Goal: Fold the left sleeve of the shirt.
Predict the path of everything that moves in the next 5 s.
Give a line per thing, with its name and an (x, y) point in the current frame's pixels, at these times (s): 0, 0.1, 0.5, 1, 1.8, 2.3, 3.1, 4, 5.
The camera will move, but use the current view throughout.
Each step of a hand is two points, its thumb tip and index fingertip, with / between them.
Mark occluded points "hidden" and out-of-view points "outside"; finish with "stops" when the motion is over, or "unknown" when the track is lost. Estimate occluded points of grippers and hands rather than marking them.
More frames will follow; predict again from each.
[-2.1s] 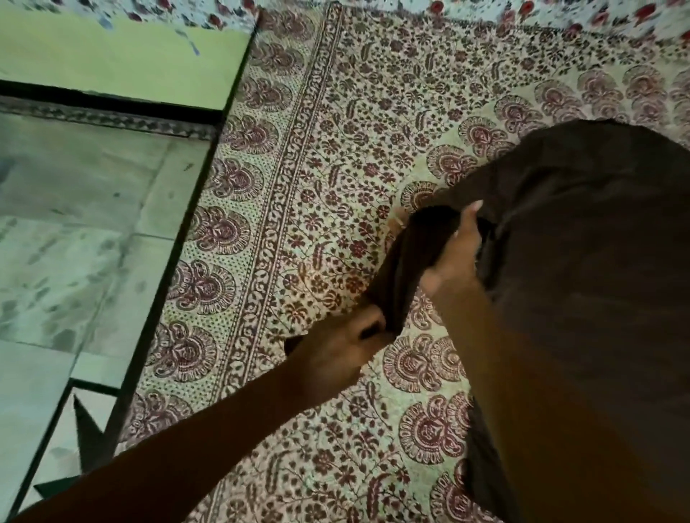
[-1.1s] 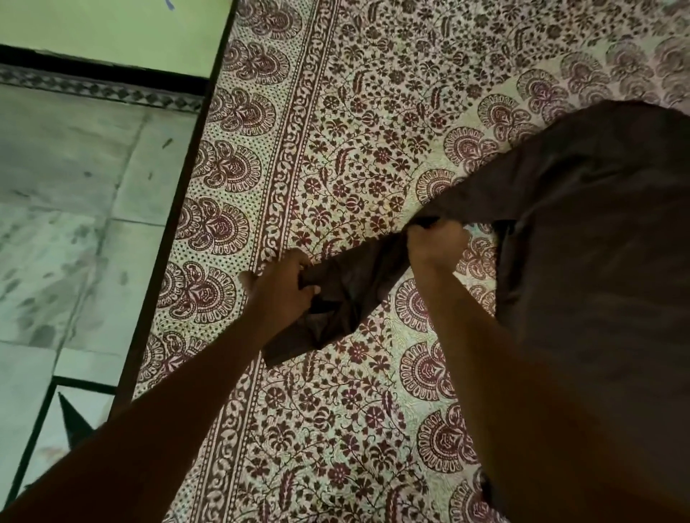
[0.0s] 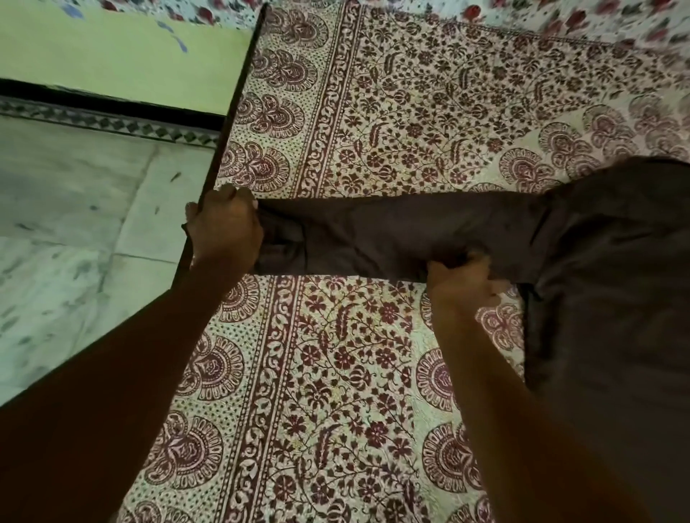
dark brown long-sleeved shirt: (631, 334) (627, 333) (602, 324) (617, 325) (660, 388) (638, 374) (641, 368) (625, 371) (621, 372)
left hand: (246, 205)/(242, 206) (245, 198)/(237, 202) (284, 222)/(282, 200) (336, 243)/(332, 203) (465, 248)/(458, 215) (568, 205)/(547, 185) (559, 252)/(570, 225) (546, 426)/(575, 386) outside/(594, 515)
right hand: (431, 267)/(462, 262) (421, 258)/(454, 246) (380, 241)/(399, 221) (410, 244)/(435, 214) (497, 279)/(512, 246) (559, 288)/(583, 272) (539, 338)/(567, 311) (594, 447)/(621, 425) (639, 514)/(679, 493)

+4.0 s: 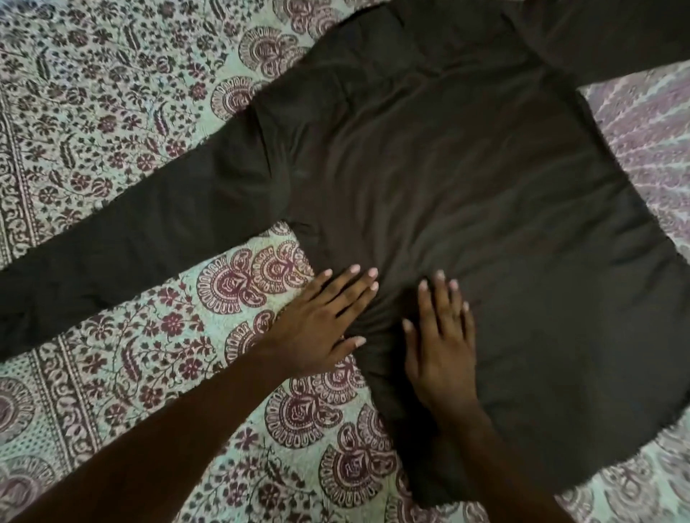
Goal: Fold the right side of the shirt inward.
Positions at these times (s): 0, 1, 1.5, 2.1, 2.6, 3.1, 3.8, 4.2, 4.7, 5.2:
dark brown long-sleeved shirt: (464, 221) (462, 223) (455, 224) (444, 221) (430, 208) (419, 198) (442, 217) (468, 219) (468, 219) (389, 217)
left hand: (363, 332)/(371, 280) (421, 417)/(433, 381) (471, 522)/(497, 475) (535, 465)/(547, 395) (567, 396)/(550, 326) (588, 369)/(569, 306) (541, 464)/(539, 402) (468, 495)/(463, 460) (112, 407)/(101, 382) outside
right hand: (410, 324)/(426, 287) (475, 352)/(498, 313) (551, 391)/(573, 351) (612, 407)/(630, 380) (650, 393)/(673, 367) (660, 369)/(689, 342) (590, 405)/(615, 370) (498, 431)/(515, 401) (189, 400)/(195, 365) (111, 339)/(102, 299)

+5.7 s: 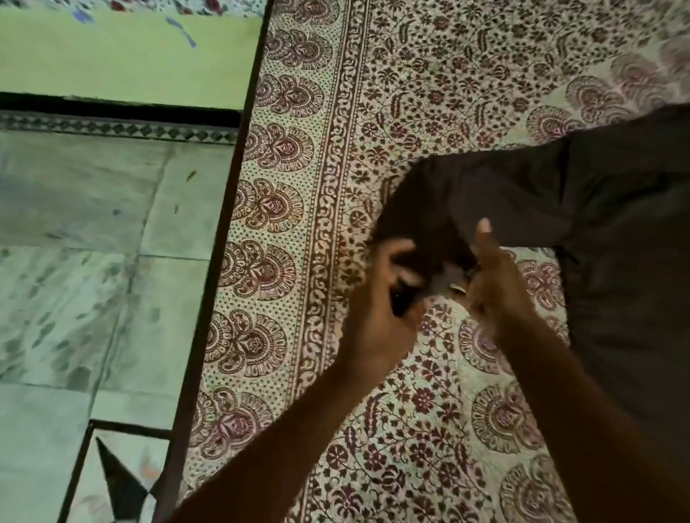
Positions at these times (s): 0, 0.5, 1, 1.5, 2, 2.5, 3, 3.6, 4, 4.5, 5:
dark brown long-sleeved shirt: (636, 286) outside outside outside outside outside outside outside outside outside outside
left hand: (421, 298)/(407, 246) (563, 279)/(524, 281) outside/(668, 216) outside outside (687, 389)/outside outside outside outside/(688, 450) outside/(684, 475) outside
right hand: (472, 225)/(435, 242) (673, 333)/(670, 332) outside outside outside outside outside outside outside outside outside

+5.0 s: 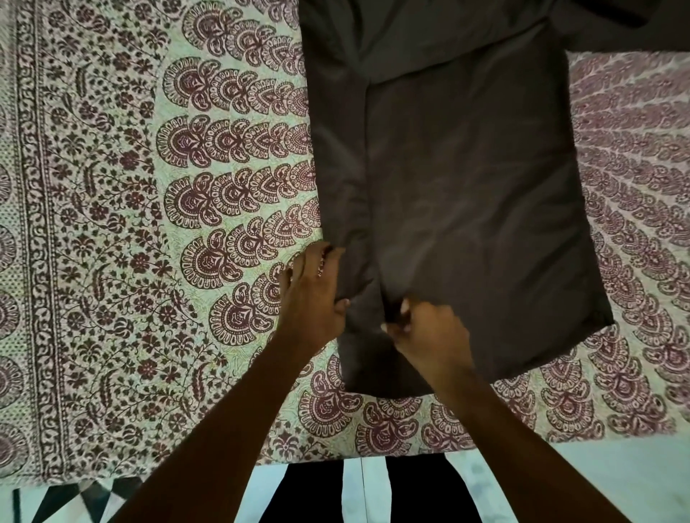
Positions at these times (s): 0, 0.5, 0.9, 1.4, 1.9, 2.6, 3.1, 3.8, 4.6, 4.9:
dark brown long-sleeved shirt: (451, 156) (445, 145) (433, 144) (430, 118) (434, 109) (431, 110) (433, 117) (445, 119) (448, 128) (442, 138)
left hand: (352, 305)/(339, 249) (356, 363)/(345, 270) (372, 320)/(365, 258) (346, 248)/(344, 193) (331, 174)/(327, 131) (361, 45)/(341, 1) (373, 51)/outside (394, 108)/(381, 86) (390, 192)/(369, 138) (371, 253)/(375, 218)
right hand: (384, 326)/(403, 319) (355, 223)/(341, 197) (341, 199)/(321, 179) (329, 154)/(309, 134) (334, 84)/(324, 47) (437, 1)/outside outside (397, 172)/(397, 158) (441, 289)/(442, 254) (374, 303)/(394, 293)

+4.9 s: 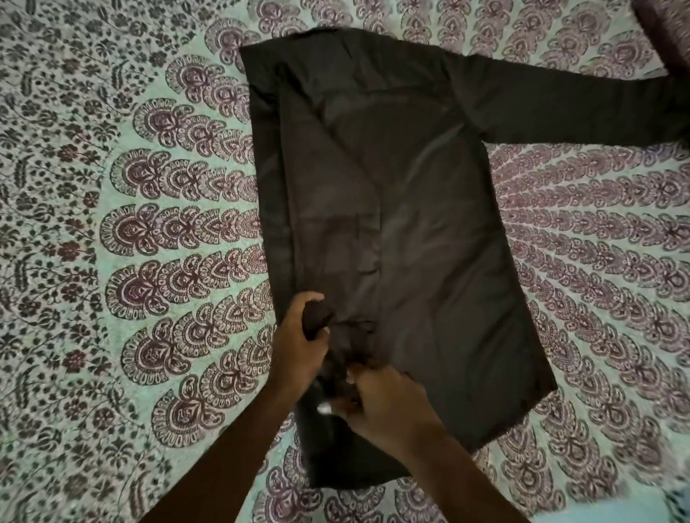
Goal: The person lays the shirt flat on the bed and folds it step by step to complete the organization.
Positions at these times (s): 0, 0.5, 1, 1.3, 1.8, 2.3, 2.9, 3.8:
dark brown long-sleeved shirt: (383, 226) (392, 238) (393, 241) (391, 237) (385, 224) (385, 213) (383, 202) (381, 204)
left hand: (324, 336)/(326, 302) (328, 404)/(321, 369) (328, 416)/(315, 379) (313, 373)/(304, 360) (312, 250)/(305, 205) (281, 130)/(283, 115) (269, 89)/(280, 74) (313, 192)/(308, 160)
right hand: (325, 397)/(347, 382) (351, 388)/(377, 362) (358, 386)/(376, 380) (355, 379)/(388, 371) (340, 234)/(340, 210) (338, 175)/(345, 163) (349, 176)/(350, 170) (339, 223)/(360, 183)

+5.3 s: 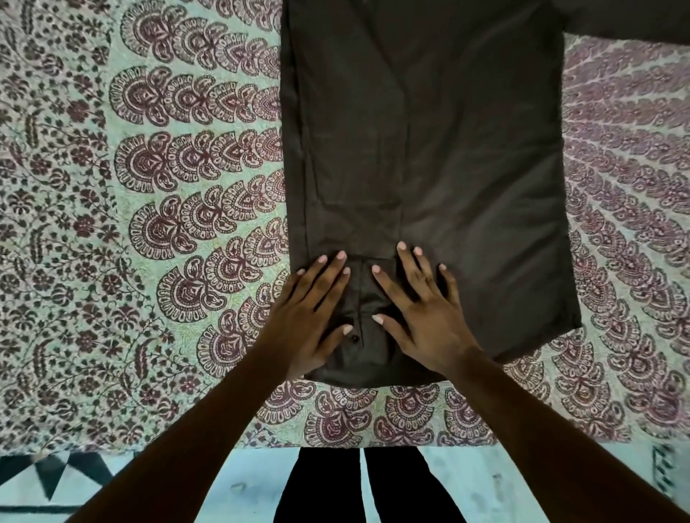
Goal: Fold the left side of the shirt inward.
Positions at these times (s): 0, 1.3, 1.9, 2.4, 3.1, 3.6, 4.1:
dark brown long-sleeved shirt: (429, 135) (429, 135) (500, 57) (462, 85) (416, 156) (415, 147) (401, 140)
left hand: (349, 322)/(342, 268) (591, 116)/(596, 57) (612, 120)/(645, 21) (640, 49)/(627, 11) (488, 69)/(507, 30) (324, 71)/(344, 40) outside
right hand: (381, 312)/(384, 266) (677, 84)/(679, 62) outside outside (535, 148)/(519, 131) (491, 35)/(512, 38) (425, 7)/(450, 6)

